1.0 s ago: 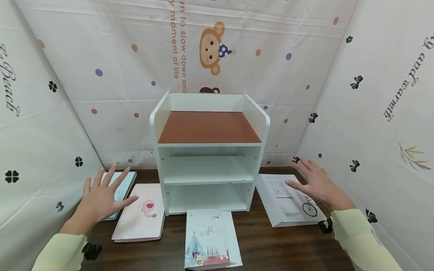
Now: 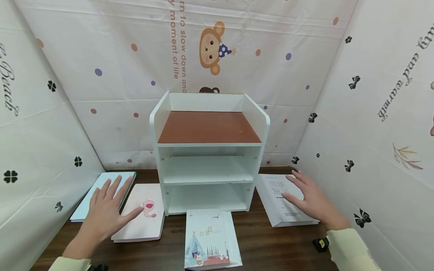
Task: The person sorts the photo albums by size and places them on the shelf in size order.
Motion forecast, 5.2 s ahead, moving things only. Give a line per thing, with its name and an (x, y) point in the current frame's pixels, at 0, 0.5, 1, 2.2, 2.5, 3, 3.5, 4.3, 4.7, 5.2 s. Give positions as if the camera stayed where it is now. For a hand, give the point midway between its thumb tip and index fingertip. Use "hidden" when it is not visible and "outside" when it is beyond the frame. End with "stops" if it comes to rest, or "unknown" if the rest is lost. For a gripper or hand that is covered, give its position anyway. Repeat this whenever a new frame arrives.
left hand: (136, 194) (143, 201) (149, 206) (204, 220) (216, 221) (230, 213) (242, 213) (255, 213) (260, 216) (263, 215)
right hand: (288, 187) (286, 191) (286, 194) (286, 204) (286, 204) (290, 203) (296, 204) (302, 201) (306, 199) (310, 199)

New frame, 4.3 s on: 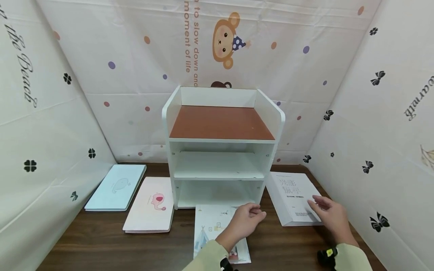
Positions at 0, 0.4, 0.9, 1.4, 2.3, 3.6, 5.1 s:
left hand: (266, 212) (270, 215) (273, 214) (275, 212) (278, 211) (279, 211) (283, 213)
right hand: (315, 201) (319, 200) (324, 200) (326, 203) stops

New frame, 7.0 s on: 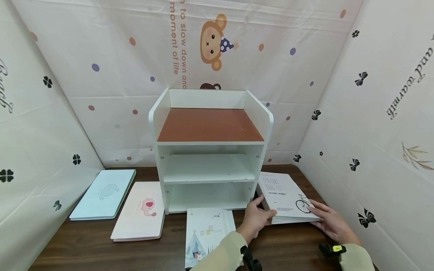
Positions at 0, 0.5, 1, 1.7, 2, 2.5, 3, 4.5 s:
white photo album with bicycle cover: (285, 196) (286, 195) (285, 193) (287, 193) (288, 191) (288, 189) (289, 185) (294, 176)
left hand: (273, 205) (274, 204) (273, 203) (274, 202) (275, 200) (276, 198) (276, 196) (279, 187)
right hand: (313, 205) (314, 205) (317, 207) (321, 207) (323, 206) (324, 203) (326, 200) (330, 190)

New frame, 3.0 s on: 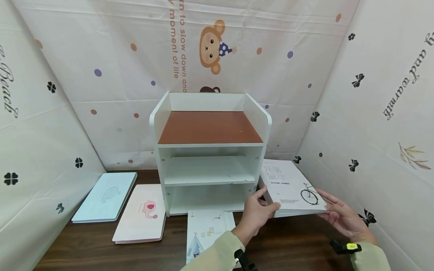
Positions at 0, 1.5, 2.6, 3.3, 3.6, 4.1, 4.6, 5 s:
white photo album with bicycle cover: (289, 186) (293, 177) (295, 171) (297, 168) (297, 166) (298, 163) (300, 160) (300, 158)
left hand: (275, 196) (278, 188) (281, 181) (281, 177) (281, 175) (282, 172) (283, 170) (283, 166)
right hand: (325, 200) (329, 190) (333, 184) (335, 180) (335, 178) (336, 175) (339, 172) (340, 169)

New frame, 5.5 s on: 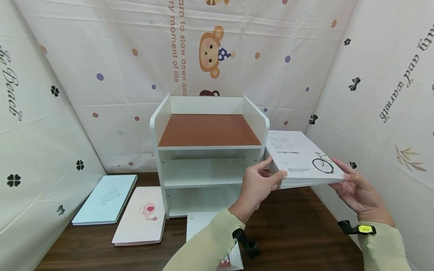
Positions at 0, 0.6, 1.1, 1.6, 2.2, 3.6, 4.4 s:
white photo album with bicycle cover: (299, 157) (300, 154) (300, 151) (299, 147) (300, 143) (302, 134) (304, 127)
left hand: (282, 165) (283, 161) (282, 158) (282, 153) (282, 148) (285, 139) (287, 132)
right hand: (339, 168) (341, 163) (341, 161) (340, 157) (341, 152) (346, 141) (351, 134)

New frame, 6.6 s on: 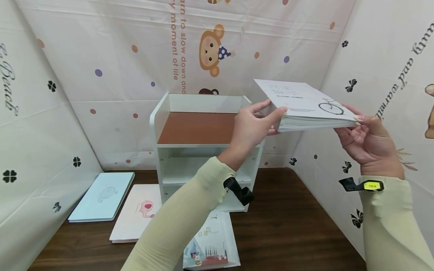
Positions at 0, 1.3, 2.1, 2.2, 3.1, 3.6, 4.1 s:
white photo album with bicycle cover: (301, 104) (277, 107) (257, 113) (253, 114) (237, 114) (229, 116) (221, 121)
left hand: (282, 103) (252, 107) (231, 113) (227, 113) (208, 115) (198, 117) (190, 123)
right hand: (351, 108) (323, 113) (298, 118) (295, 119) (278, 120) (268, 122) (260, 128)

